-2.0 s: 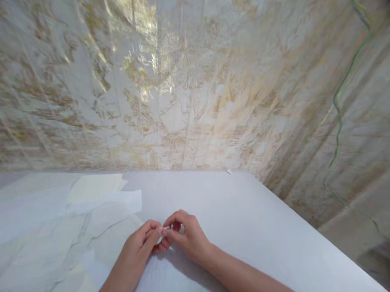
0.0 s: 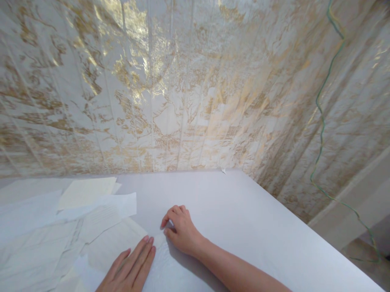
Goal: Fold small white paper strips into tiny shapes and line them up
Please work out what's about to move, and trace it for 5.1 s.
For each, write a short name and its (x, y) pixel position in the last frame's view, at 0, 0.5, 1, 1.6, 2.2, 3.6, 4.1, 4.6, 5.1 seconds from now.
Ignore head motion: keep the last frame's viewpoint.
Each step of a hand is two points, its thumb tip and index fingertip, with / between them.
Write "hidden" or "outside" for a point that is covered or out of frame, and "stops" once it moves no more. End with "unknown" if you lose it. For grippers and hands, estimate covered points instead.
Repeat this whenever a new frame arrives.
right hand: (168, 231)/(162, 229) (163, 234)/(154, 220) (177, 237)/(160, 237) (165, 242)/(162, 245) (165, 238)/(164, 241) (154, 244)/(163, 240) (157, 240)/(161, 239) (156, 240)/(161, 248) (158, 240)/(161, 245)

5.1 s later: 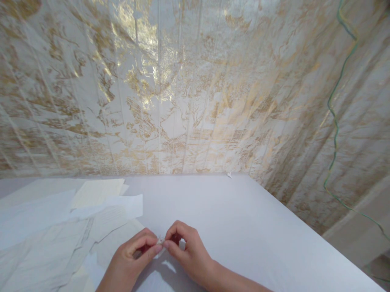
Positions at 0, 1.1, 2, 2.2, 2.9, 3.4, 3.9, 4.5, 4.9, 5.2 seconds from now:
left hand: (163, 245)/(155, 258) (161, 242)/(153, 254) (162, 242)/(154, 253) (162, 240)/(157, 253) (162, 241)/(157, 249) (162, 240)/(158, 249) (160, 241)/(158, 250) stops

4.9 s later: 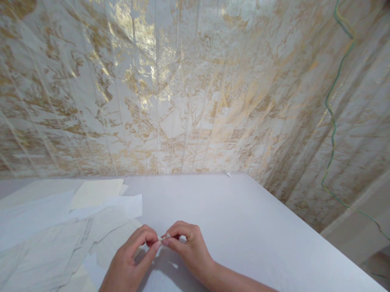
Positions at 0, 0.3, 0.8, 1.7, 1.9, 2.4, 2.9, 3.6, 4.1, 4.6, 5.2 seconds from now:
small folded white paper: (161, 242) (160, 242) (163, 240) (159, 240) (161, 235) (165, 239) (162, 238) (160, 233) (156, 236) (158, 236) (161, 236)
left hand: (160, 242)/(155, 252) (161, 241)/(155, 252) (163, 243)/(158, 253) (158, 239)/(151, 252) (162, 239)/(151, 256) (167, 245)/(164, 265) (164, 247)/(155, 268) (160, 240)/(156, 248) (155, 236)/(150, 243) (155, 236)/(150, 245) (157, 232)/(153, 246)
right hand: (160, 240)/(162, 246) (160, 240)/(162, 246) (163, 236)/(168, 247) (161, 238)/(166, 249) (164, 236)/(168, 248) (165, 236)/(170, 244) (161, 227)/(163, 233) (158, 233)/(162, 236) (155, 235)/(158, 242) (154, 236)/(153, 239) (156, 235)/(154, 238)

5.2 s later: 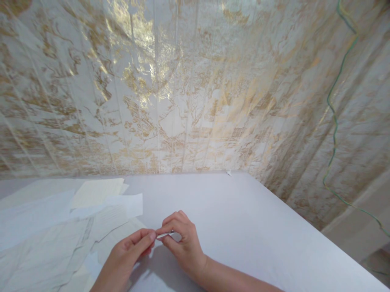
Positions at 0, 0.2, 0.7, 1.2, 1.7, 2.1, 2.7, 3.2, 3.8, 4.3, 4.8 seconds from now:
small folded white paper: (161, 235) (163, 234) (160, 231) (162, 234) (163, 232) (158, 235) (155, 235) (158, 235) (156, 232) stops
left hand: (157, 231)/(154, 244) (160, 230)/(156, 245) (159, 232)/(158, 239) (157, 237)/(152, 248) (160, 238)/(158, 248) (156, 231)/(151, 244) (153, 228)/(147, 246) (159, 233)/(149, 247) (156, 233)/(153, 236) (155, 233)/(151, 241) (154, 231)/(146, 226)
right hand: (157, 233)/(154, 237) (158, 233)/(157, 237) (160, 230)/(161, 237) (158, 233)/(160, 238) (160, 231)/(162, 240) (160, 231)/(168, 221) (157, 233)/(159, 236) (159, 234)/(166, 229) (156, 233)/(162, 235) (156, 233)/(164, 234) (155, 235)/(163, 231)

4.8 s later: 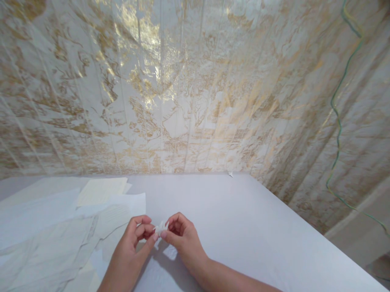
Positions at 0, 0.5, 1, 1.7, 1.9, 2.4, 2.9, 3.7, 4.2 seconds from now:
left hand: (157, 230)/(150, 225) (157, 233)/(155, 225) (161, 236)/(157, 233) (162, 234)/(160, 240) (161, 235)/(159, 241) (159, 234)/(154, 233) (165, 238)/(155, 253) (166, 240)/(158, 251) (166, 238)/(155, 256)
right hand: (158, 234)/(167, 230) (160, 235)/(162, 232) (158, 237)/(162, 240) (161, 235)/(168, 240) (161, 235)/(169, 240) (164, 232)/(168, 227) (161, 233)/(169, 228) (162, 230)/(169, 242) (163, 230)/(172, 241)

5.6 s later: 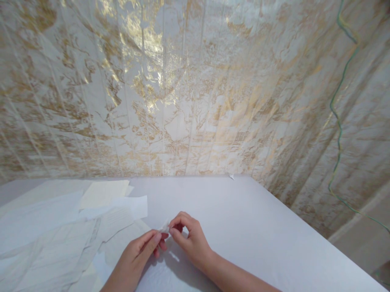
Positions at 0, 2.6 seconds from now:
small folded white paper: (165, 230) (233, 179)
right hand: (170, 230)/(168, 235) (202, 203)/(197, 193)

